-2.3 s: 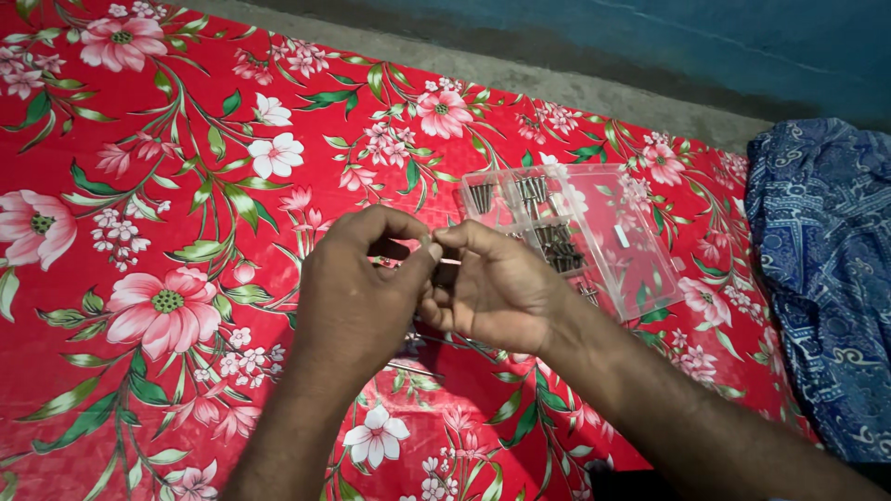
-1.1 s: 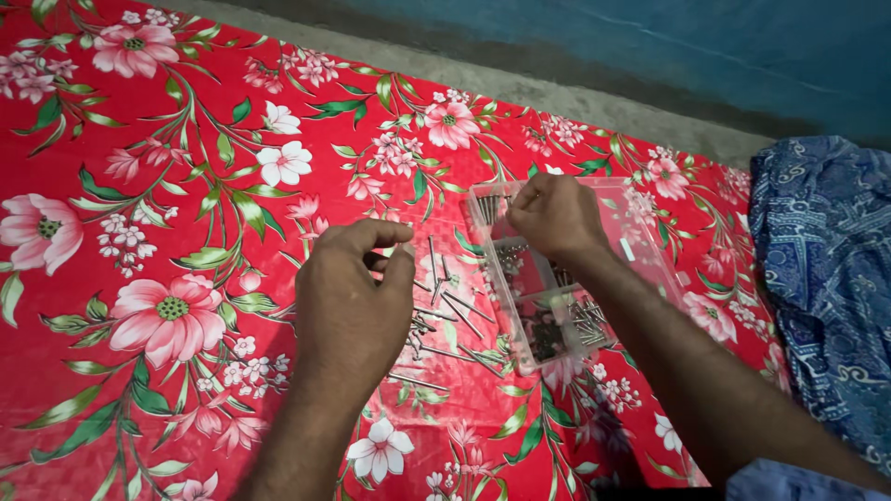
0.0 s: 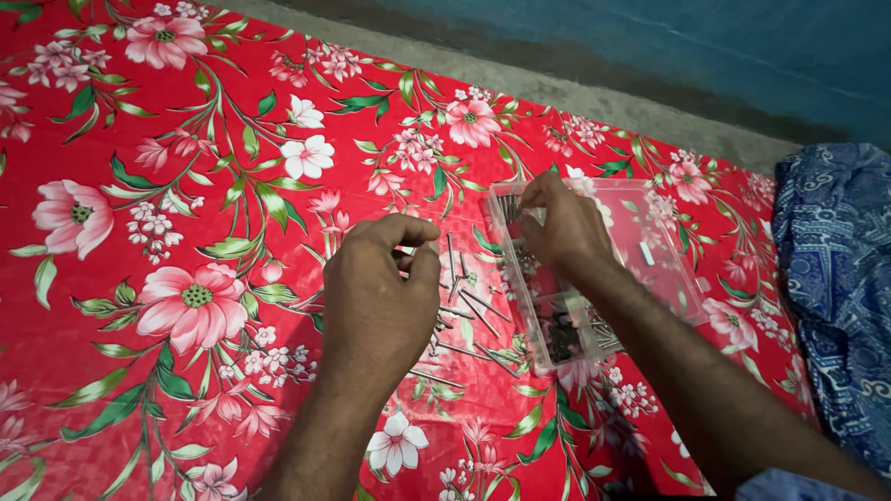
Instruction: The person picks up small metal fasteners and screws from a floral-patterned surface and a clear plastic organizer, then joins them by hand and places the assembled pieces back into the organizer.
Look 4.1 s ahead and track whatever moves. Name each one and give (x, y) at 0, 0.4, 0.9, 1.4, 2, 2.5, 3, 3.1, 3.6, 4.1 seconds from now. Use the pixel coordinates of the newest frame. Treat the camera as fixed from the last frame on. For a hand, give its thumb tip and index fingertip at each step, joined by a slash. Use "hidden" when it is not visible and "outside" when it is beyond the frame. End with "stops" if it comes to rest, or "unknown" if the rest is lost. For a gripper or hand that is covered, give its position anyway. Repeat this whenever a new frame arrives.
left hand: (428, 247)/(430, 235) (428, 248)/(430, 233) (430, 251)/(429, 236) (431, 252)/(431, 239) (415, 246)/(412, 230) (401, 242)/(399, 226) (402, 244)/(401, 229) (404, 247)/(403, 233) (396, 234)/(399, 221) (445, 280)/(431, 198)
right hand: (524, 217)/(534, 197) (520, 220)/(524, 195) (522, 222)/(523, 196) (524, 216)/(521, 191) (532, 208)/(529, 188) (448, 311)/(444, 284) (418, 364)/(392, 340) (409, 363)/(383, 348) (416, 335)/(413, 322) (467, 238)/(461, 244)

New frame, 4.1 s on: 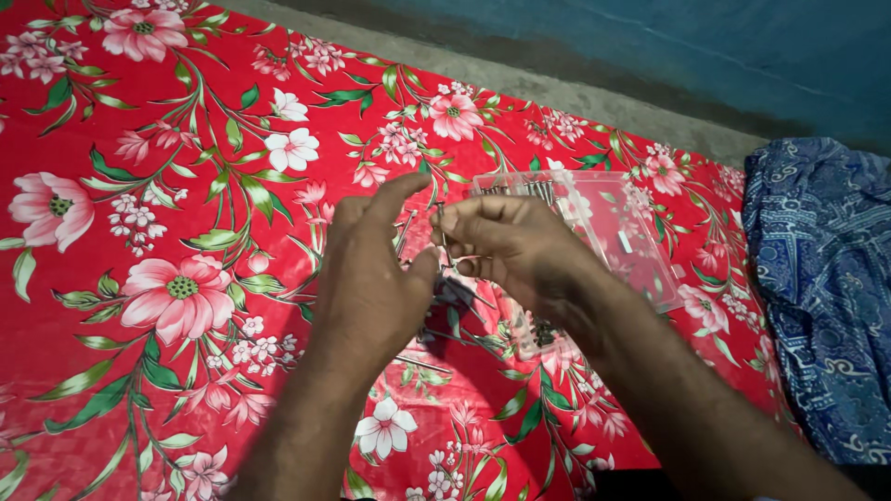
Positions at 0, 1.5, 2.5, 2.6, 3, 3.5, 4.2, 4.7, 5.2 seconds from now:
metal nail: (443, 231) (442, 211) (449, 214) (449, 214) (443, 230) (449, 224) (452, 223) (454, 227) (534, 189)
left hand: (432, 261)/(417, 179) (439, 221)/(439, 213) (442, 226)/(449, 211) (441, 226)/(448, 211) (402, 256)/(437, 160) (457, 259)/(446, 190) (466, 260)/(438, 194) (471, 266)/(445, 192) (423, 228)/(408, 171)
right hand: (453, 219)/(447, 225) (451, 226)/(449, 222) (447, 236)/(445, 228) (446, 234)/(444, 227) (445, 231)/(444, 239) (453, 226)/(450, 236) (461, 213)/(454, 220) (464, 216)/(456, 224) (543, 173)/(538, 165)

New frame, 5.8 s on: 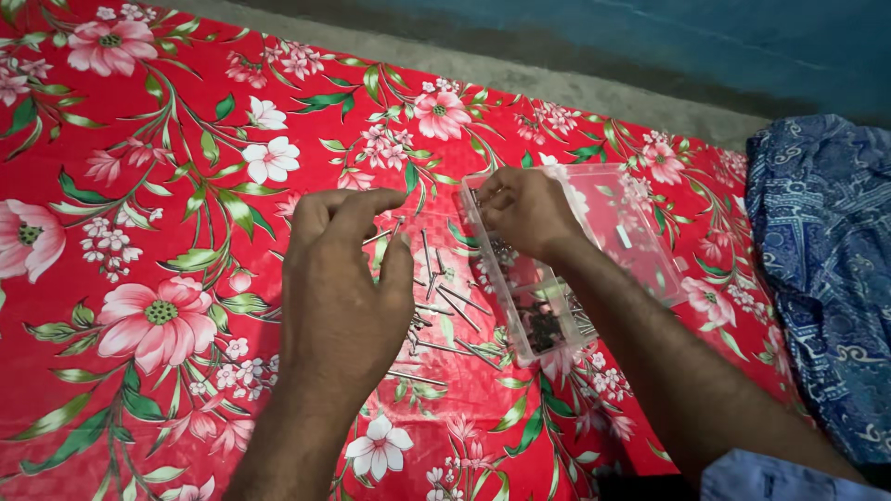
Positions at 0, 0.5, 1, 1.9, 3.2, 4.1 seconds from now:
left hand: (400, 243)/(392, 198) (400, 245)/(394, 203) (397, 245)/(394, 203) (378, 229)/(367, 204) (369, 240)/(368, 215) (386, 240)/(369, 249)
right hand: (489, 212)/(485, 201) (494, 217)/(480, 203) (487, 219)/(480, 208) (447, 255)/(450, 252) (438, 328)/(390, 307) (465, 226)/(451, 210)

